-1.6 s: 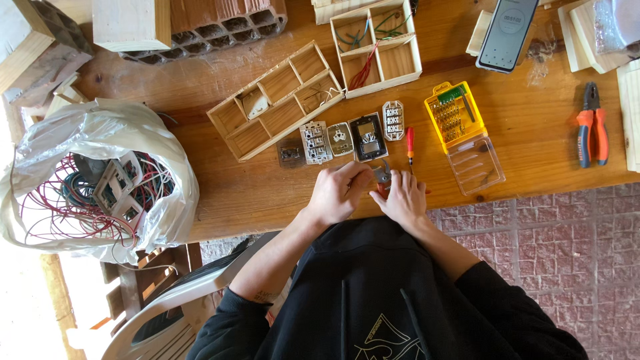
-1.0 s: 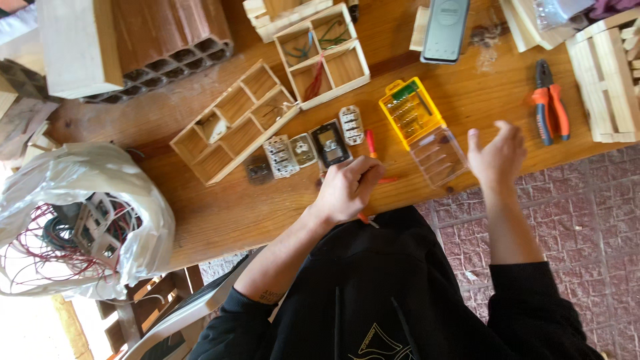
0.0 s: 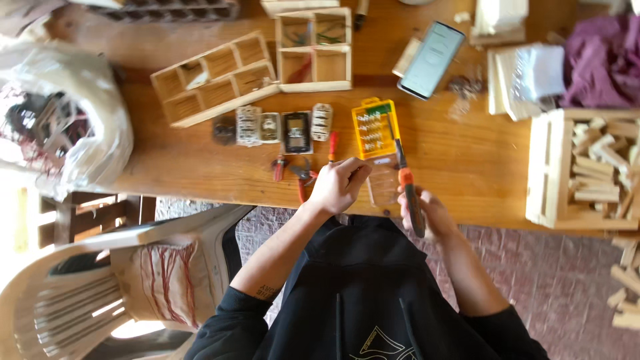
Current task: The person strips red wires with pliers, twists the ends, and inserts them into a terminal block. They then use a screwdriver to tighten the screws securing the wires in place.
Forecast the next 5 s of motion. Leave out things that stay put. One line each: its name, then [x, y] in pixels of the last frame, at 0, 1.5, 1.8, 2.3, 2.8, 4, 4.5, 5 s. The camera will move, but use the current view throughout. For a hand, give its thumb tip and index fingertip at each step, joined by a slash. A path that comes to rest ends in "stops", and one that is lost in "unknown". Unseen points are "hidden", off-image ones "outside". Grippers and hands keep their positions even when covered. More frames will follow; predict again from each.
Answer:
orange and blue combination pliers: [407, 184] [435, 250] [439, 251] [444, 275] [479, 239] [506, 188] stops
short white wire: hidden hidden hidden hidden hidden hidden [419, 201] [408, 220]
left hand: [368, 170]/[368, 172] [382, 209]/[380, 212] [383, 207]/[382, 212] [389, 241]/[370, 241] [323, 193]/[311, 213] [393, 195]/[393, 199] [412, 204]/[406, 206] [403, 224]/[396, 228]
right hand: [405, 195]/[401, 192] [439, 242]/[424, 247] [462, 237]/[421, 246] [454, 294]/[436, 283] [475, 259]/[457, 246] [465, 179]/[459, 174] [414, 204]/[408, 202] [410, 223]/[412, 222]

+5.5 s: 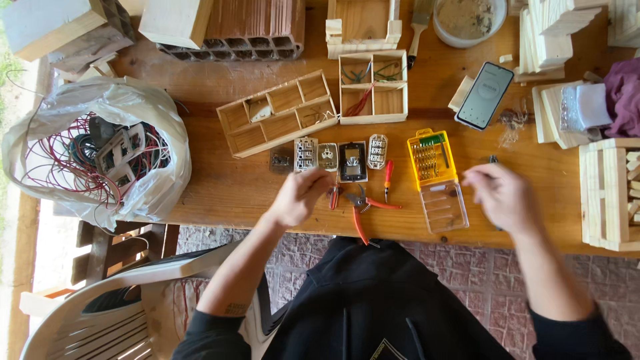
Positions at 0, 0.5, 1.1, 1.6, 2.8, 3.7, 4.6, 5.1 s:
red-handled wire cutters: [365, 208] [365, 208] [363, 210] [403, 208] [395, 213] stops
short white wire: [363, 189] [340, 167] [342, 165] [343, 165] [378, 178] [380, 187] [386, 181] [383, 182]
left hand: [330, 180]/[334, 185] [338, 166]/[348, 167] [343, 167]/[350, 159] [337, 169]/[348, 165] [373, 184]/[375, 186] [377, 191]/[376, 186] stops
right hand: [472, 177]/[466, 177] [399, 176]/[401, 171] [364, 228]/[375, 199] [394, 209]/[394, 202] [382, 231]/[378, 206] [379, 229]/[374, 205] stops

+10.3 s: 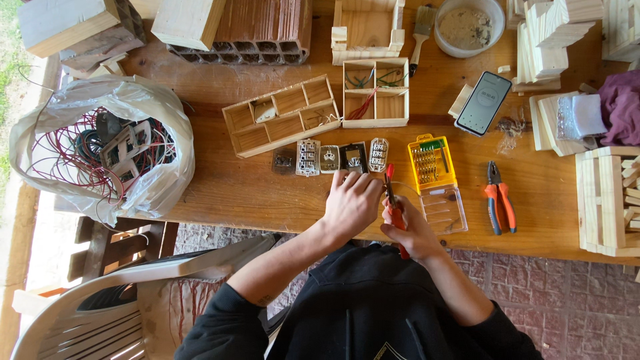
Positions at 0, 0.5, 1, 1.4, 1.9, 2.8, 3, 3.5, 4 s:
red-handled wire cutters: [395, 214] [397, 218] [393, 219] [414, 211] [401, 221] [393, 211] stops
short white wire: [388, 189] [394, 180] [373, 178] [355, 177] [376, 178] [382, 186] [383, 185] [385, 185] [393, 186]
left hand: [379, 187]/[376, 190] [384, 191]/[383, 198] [377, 195]/[370, 198] [347, 178]/[353, 194] [365, 186]/[367, 188] [373, 189]/[371, 192] [373, 190]/[373, 193] [376, 190]/[377, 193] [377, 192]/[380, 194]
right hand: [381, 226]/[383, 204] [381, 233]/[386, 207] [381, 238]/[379, 217] [396, 227]/[396, 201] [387, 241]/[378, 211] [378, 236]/[373, 209] [381, 236]/[376, 210] stops

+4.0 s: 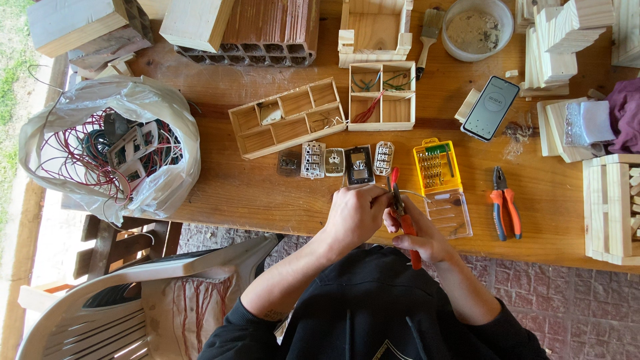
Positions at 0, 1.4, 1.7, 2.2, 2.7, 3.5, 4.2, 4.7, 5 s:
left hand: [385, 197]/[389, 199] [382, 203]/[377, 210] [378, 203]/[374, 207] [377, 185]/[371, 192] [374, 182]/[378, 199] [387, 191]/[381, 187] [383, 194]/[386, 192] [382, 195]/[387, 196] [381, 196]/[387, 198]

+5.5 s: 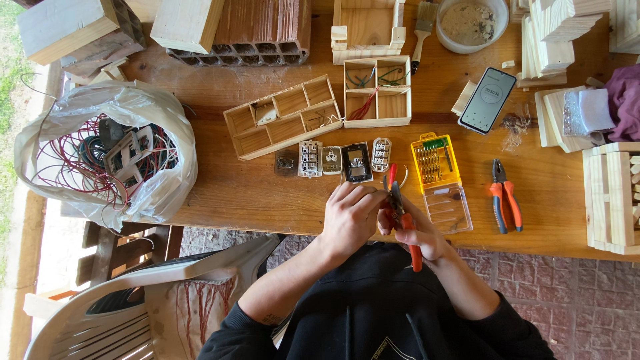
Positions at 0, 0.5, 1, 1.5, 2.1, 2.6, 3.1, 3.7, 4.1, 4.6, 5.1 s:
red-handled wire cutters: [404, 219] [404, 221] [404, 224] [400, 228] [402, 229] [397, 226] [387, 213] [377, 202] stops
short white wire: [401, 184] [401, 186] [401, 189] [393, 190] [394, 191] [387, 191] [375, 179] [382, 183] [380, 197] [389, 217] [392, 215]
left hand: [380, 194]/[386, 196] [376, 197]/[385, 196] [378, 198]/[386, 200] [380, 199]/[383, 202] [379, 200]/[384, 201] [376, 193]/[374, 198] [364, 187]/[366, 194] [361, 192]/[362, 200] [377, 200]/[374, 201] [385, 222]/[378, 227] [384, 216]/[379, 232]
right hand: [394, 237]/[375, 203] [397, 237]/[376, 200] [393, 238]/[379, 212] [389, 239]/[380, 218] [388, 240]/[380, 217] [382, 239]/[376, 211] [375, 219]/[387, 198] [390, 180]/[392, 170] [383, 206]/[384, 199] [391, 218]/[395, 215] [396, 216]/[396, 214]

